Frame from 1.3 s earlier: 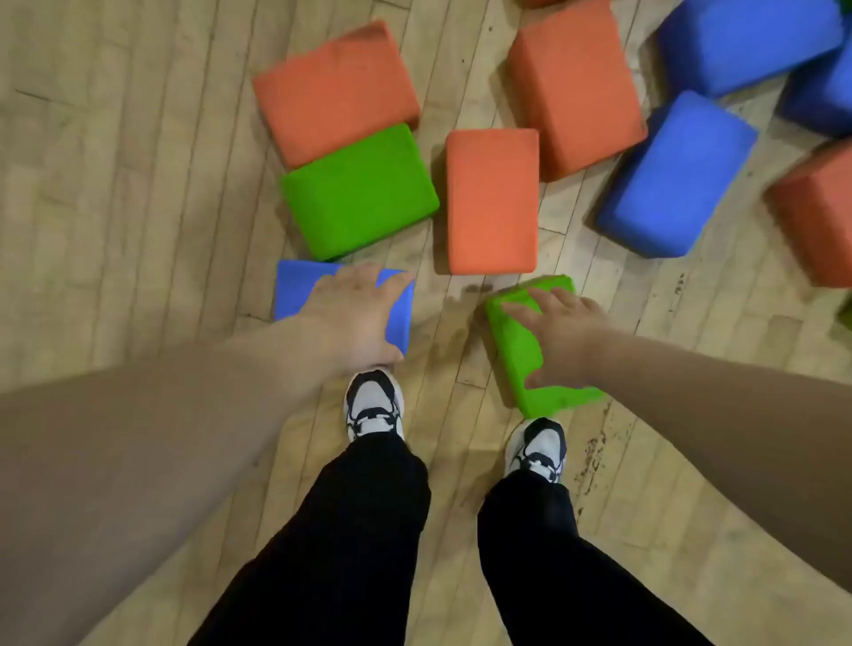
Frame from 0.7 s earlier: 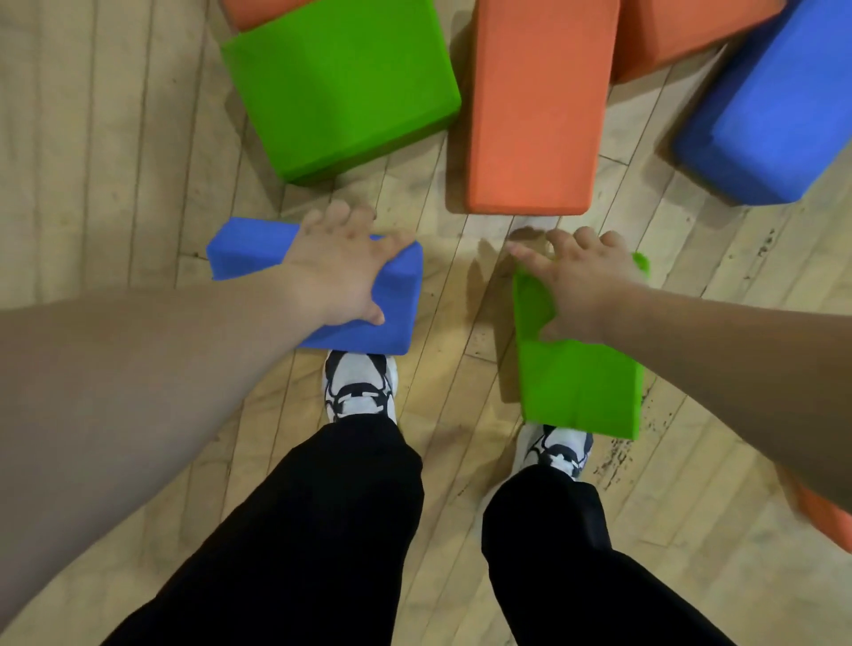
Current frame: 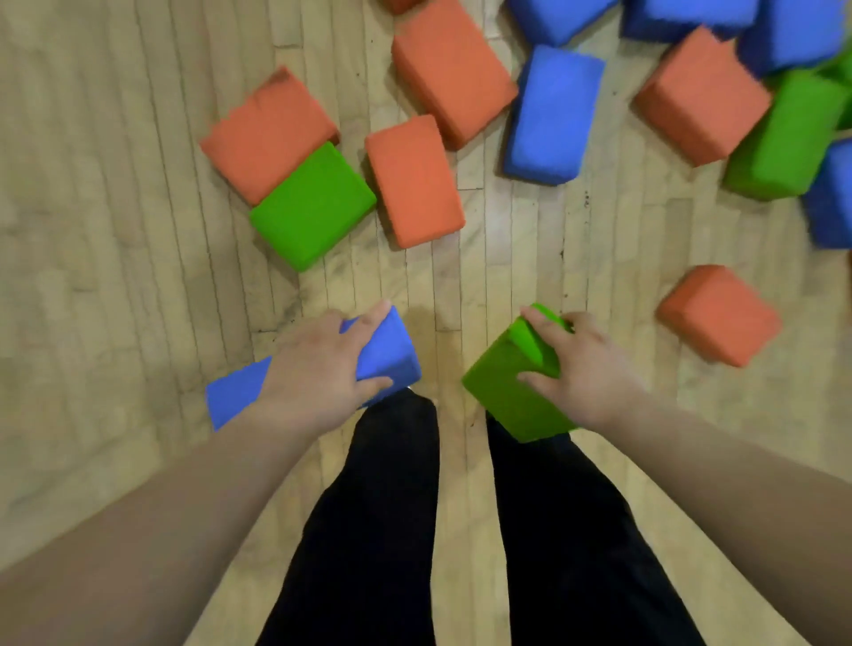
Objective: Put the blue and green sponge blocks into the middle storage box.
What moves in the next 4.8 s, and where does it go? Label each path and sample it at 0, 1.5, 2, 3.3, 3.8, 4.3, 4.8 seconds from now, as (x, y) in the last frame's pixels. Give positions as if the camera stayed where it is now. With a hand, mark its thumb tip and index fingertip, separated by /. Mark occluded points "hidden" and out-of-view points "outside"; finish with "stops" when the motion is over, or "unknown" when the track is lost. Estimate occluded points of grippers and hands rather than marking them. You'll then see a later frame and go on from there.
blue sponge block: (317, 370) outside outside outside outside outside outside
green sponge block: (522, 377) outside outside outside outside outside outside
left hand: (391, 374)/(379, 296) outside outside outside outside outside outside
right hand: (518, 371)/(529, 299) outside outside outside outside outside outside

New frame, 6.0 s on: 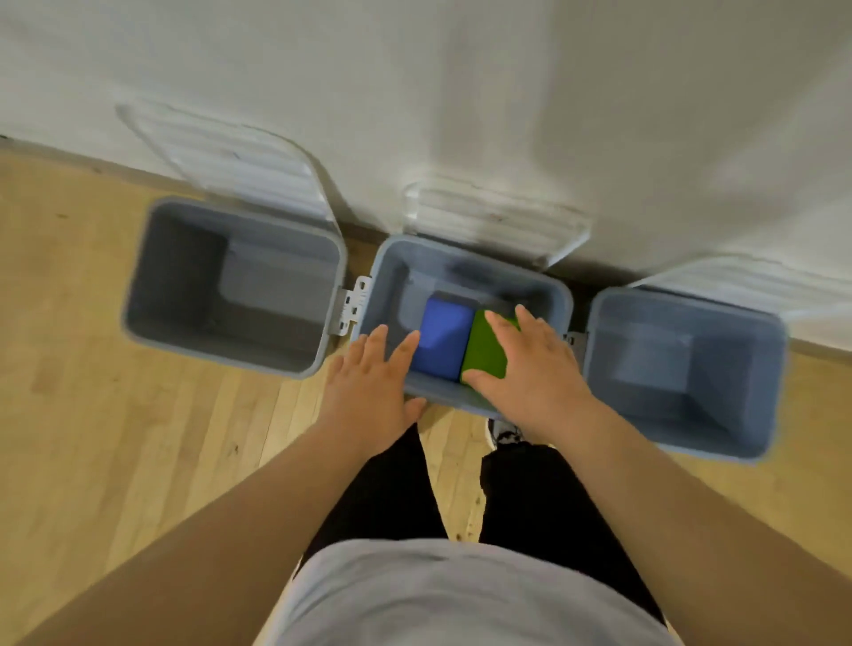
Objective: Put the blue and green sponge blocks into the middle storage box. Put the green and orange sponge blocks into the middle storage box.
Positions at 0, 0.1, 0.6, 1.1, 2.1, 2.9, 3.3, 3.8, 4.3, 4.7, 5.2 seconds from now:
left hand: (426, 394)/(411, 325) (432, 418)/(402, 342) outside outside outside outside outside outside outside outside outside
right hand: (464, 368)/(490, 307) (480, 396)/(503, 318) (538, 638)/(483, 524) outside outside outside outside outside outside outside outside

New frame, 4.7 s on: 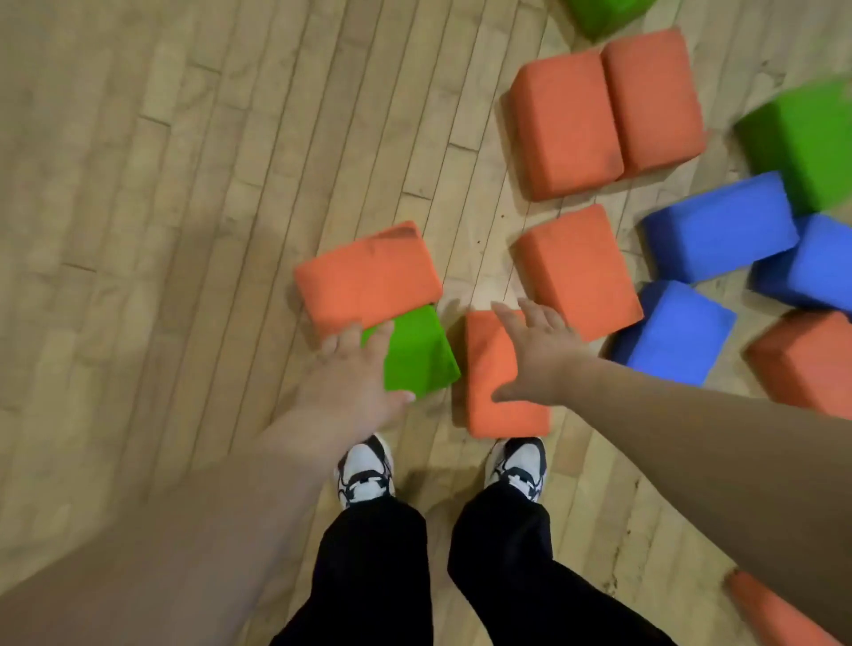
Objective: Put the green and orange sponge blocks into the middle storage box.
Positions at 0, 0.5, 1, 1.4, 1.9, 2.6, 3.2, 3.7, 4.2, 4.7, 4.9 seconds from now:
green sponge block: (410, 354) (397, 374) (394, 422) outside hidden hidden hidden hidden hidden hidden hidden
orange sponge block: (503, 374) (507, 378) (507, 423) outside hidden hidden hidden hidden hidden hidden hidden
left hand: (415, 390)/(383, 316) (404, 390)/(380, 329) (393, 433)/(382, 366) outside/(477, 544) unknown
right hand: (488, 401)/(496, 297) (486, 392)/(477, 309) (492, 430)/(481, 364) outside unknown

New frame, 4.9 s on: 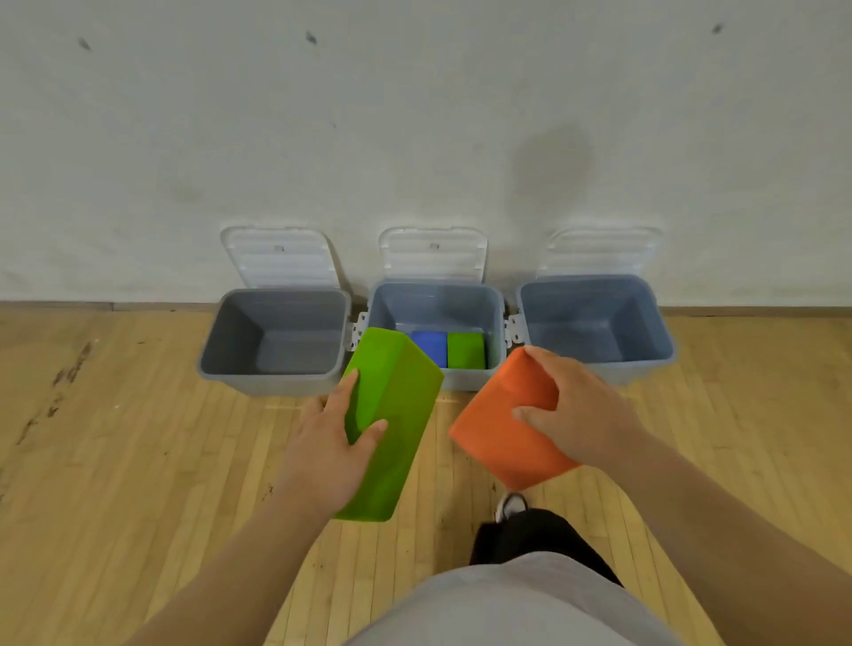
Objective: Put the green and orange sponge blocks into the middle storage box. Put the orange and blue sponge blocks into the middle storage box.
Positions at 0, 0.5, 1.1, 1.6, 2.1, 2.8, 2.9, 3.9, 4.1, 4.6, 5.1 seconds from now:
green sponge block: (389, 422) (379, 276) (388, 297) (394, 328) (396, 333) (398, 288) (398, 288) hidden hidden hidden hidden
orange sponge block: (514, 420) (463, 262) (443, 293) (433, 325) (425, 334) (425, 304) (425, 304) hidden hidden hidden hidden
left hand: (381, 415)/(345, 363) (378, 281)/(348, 257) (393, 305)/(377, 287) (401, 339)/(385, 324) (400, 348)/(387, 333) (396, 289)/(403, 265) (403, 294)/(414, 268) outside outside outside unknown
right hand: (514, 409)/(528, 344) (464, 270)/(462, 240) (444, 296)/(451, 280) (430, 317)/(430, 310) (423, 342)/(423, 317) (429, 320)/(464, 310) (433, 338)/(474, 330) outside outside unknown

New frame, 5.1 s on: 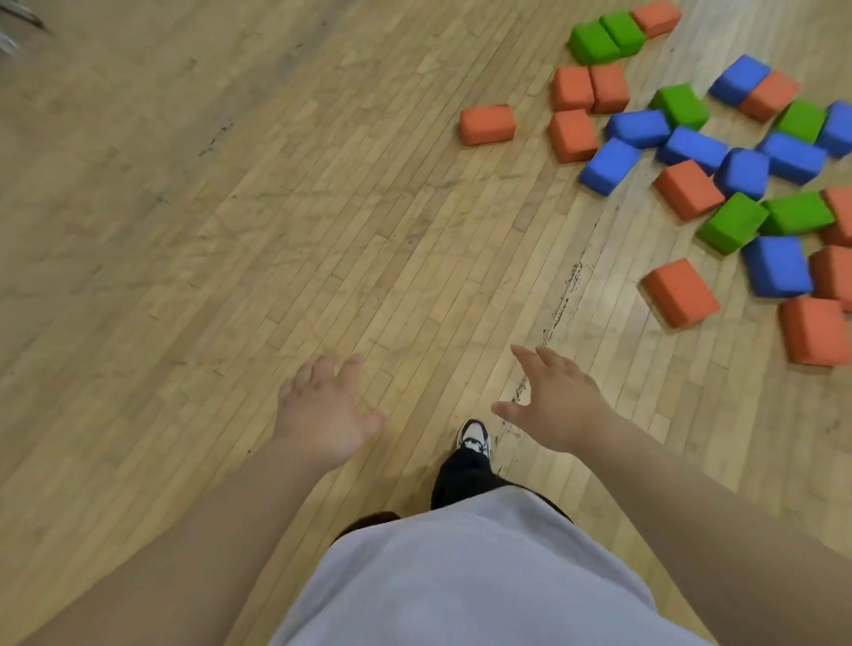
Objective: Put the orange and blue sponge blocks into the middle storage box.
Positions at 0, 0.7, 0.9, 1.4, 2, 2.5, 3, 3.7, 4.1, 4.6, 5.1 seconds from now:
orange sponge block: (574, 134) (574, 134) (574, 134) (574, 134) (574, 134) (574, 134) (576, 133) (583, 104) outside outside outside
blue sponge block: (610, 165) (610, 165) (610, 165) (610, 165) (610, 165) (610, 165) (607, 164) (616, 131) outside outside outside
left hand: (387, 402)/(355, 347) (442, 151)/(419, 120) (453, 88)/(436, 61) (531, 21)/(516, 2) outside (596, 74)/(594, 62) (574, 134)/(574, 114) (585, 100)/(581, 86) outside outside outside
right hand: (494, 399)/(518, 340) (530, 147)/(554, 116) (538, 85)/(564, 59) (617, 13)/(641, 2) outside (624, 97)/(629, 90) (607, 159)/(611, 139) (617, 117)/(623, 108) outside outside outside

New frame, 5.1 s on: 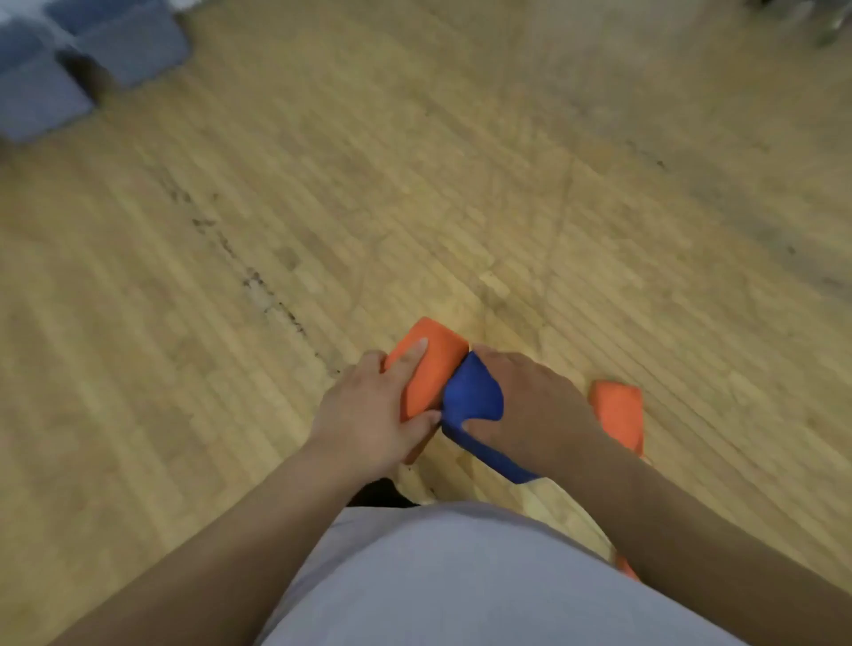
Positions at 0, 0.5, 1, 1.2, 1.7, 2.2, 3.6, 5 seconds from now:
orange sponge block: (423, 377) (9, 357) outside outside outside outside outside outside
blue sponge block: (485, 416) (98, 342) (36, 200) (0, 112) outside outside outside hidden
left hand: (440, 409)/(417, 330) (21, 362)/outside outside outside outside outside outside outside
right hand: (460, 416)/(471, 340) (55, 353)/(31, 288) outside outside outside outside outside outside/(5, 21)

